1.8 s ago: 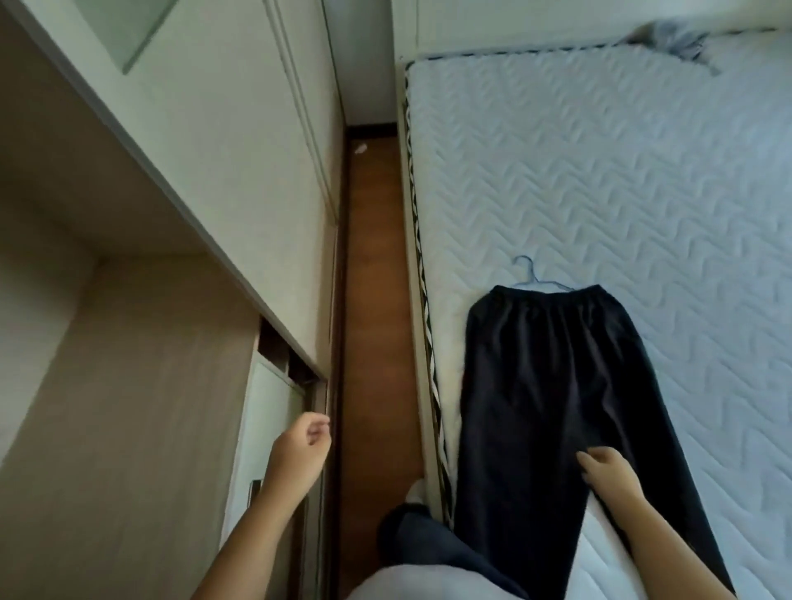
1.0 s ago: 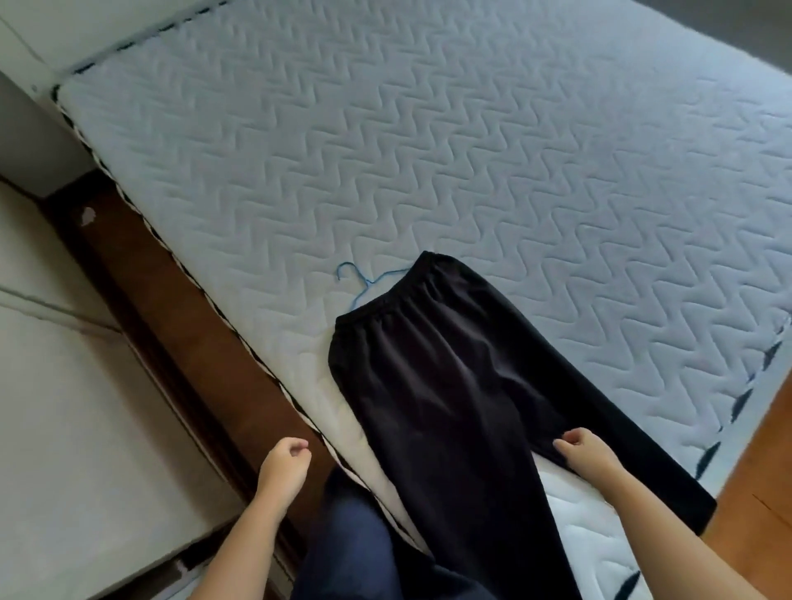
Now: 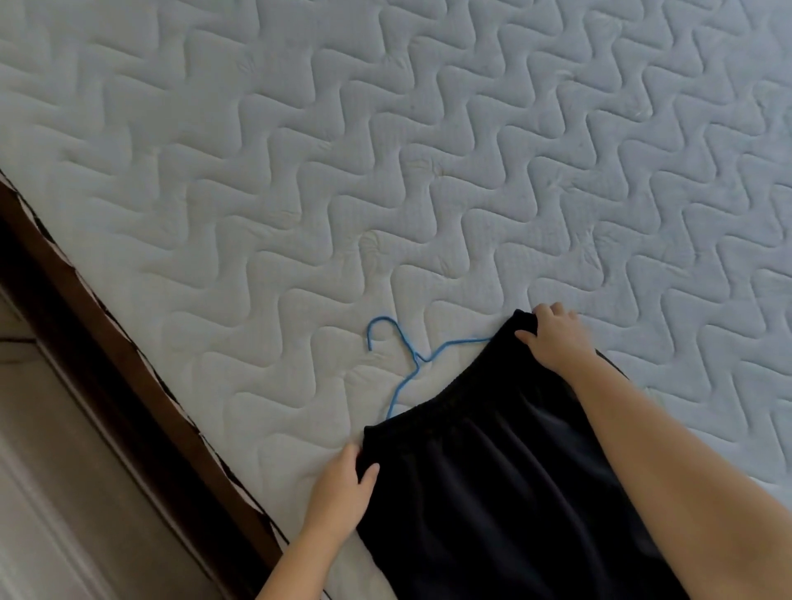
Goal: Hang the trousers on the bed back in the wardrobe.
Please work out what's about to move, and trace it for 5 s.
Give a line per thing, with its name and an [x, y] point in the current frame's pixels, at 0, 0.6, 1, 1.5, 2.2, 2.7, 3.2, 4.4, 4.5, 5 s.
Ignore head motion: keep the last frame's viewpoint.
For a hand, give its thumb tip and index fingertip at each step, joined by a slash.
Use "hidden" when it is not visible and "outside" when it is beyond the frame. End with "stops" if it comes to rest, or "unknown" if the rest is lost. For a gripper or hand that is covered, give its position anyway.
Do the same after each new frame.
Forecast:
black trousers on a blue hanger: [520, 520] outside outside outside hidden hidden hidden hidden hidden hidden
left hand: [376, 456]/[371, 456] [340, 586]/[335, 563] outside unknown
right hand: [518, 329]/[538, 315] [593, 500]/[616, 489] outside unknown

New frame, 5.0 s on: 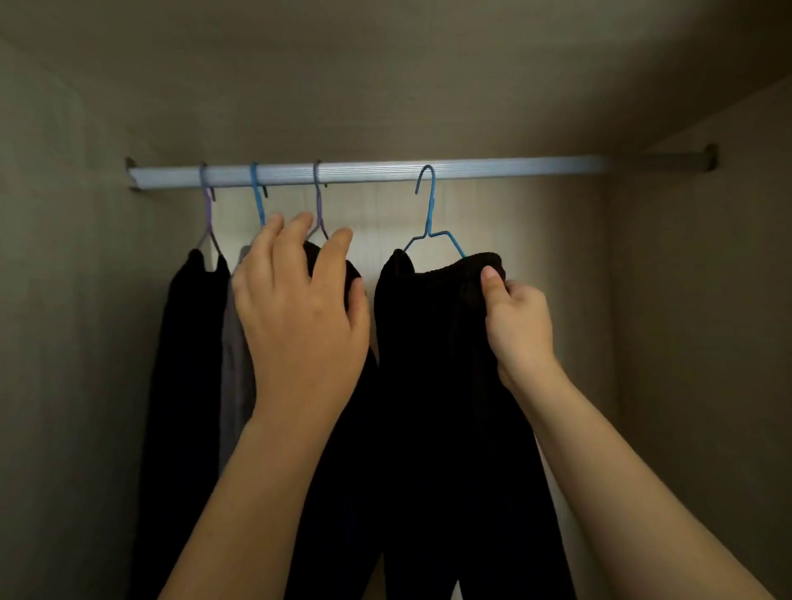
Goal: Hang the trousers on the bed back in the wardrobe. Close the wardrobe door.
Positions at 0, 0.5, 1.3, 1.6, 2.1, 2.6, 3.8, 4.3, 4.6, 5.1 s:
black trousers on a blue hanger: [458, 439] [416, 397] [422, 401] [422, 409] [433, 447] [423, 406] [423, 406] [423, 406] [423, 406] hidden
left hand: [348, 282]/[336, 238] [316, 302]/[305, 262] [339, 316]/[335, 272] [336, 341]/[322, 275] [345, 428]/[316, 348] outside outside outside outside outside
right hand: [488, 264]/[482, 303] [441, 217]/[440, 252] [451, 255]/[450, 286] [443, 271]/[454, 283] [476, 414]/[484, 418] outside outside outside outside outside

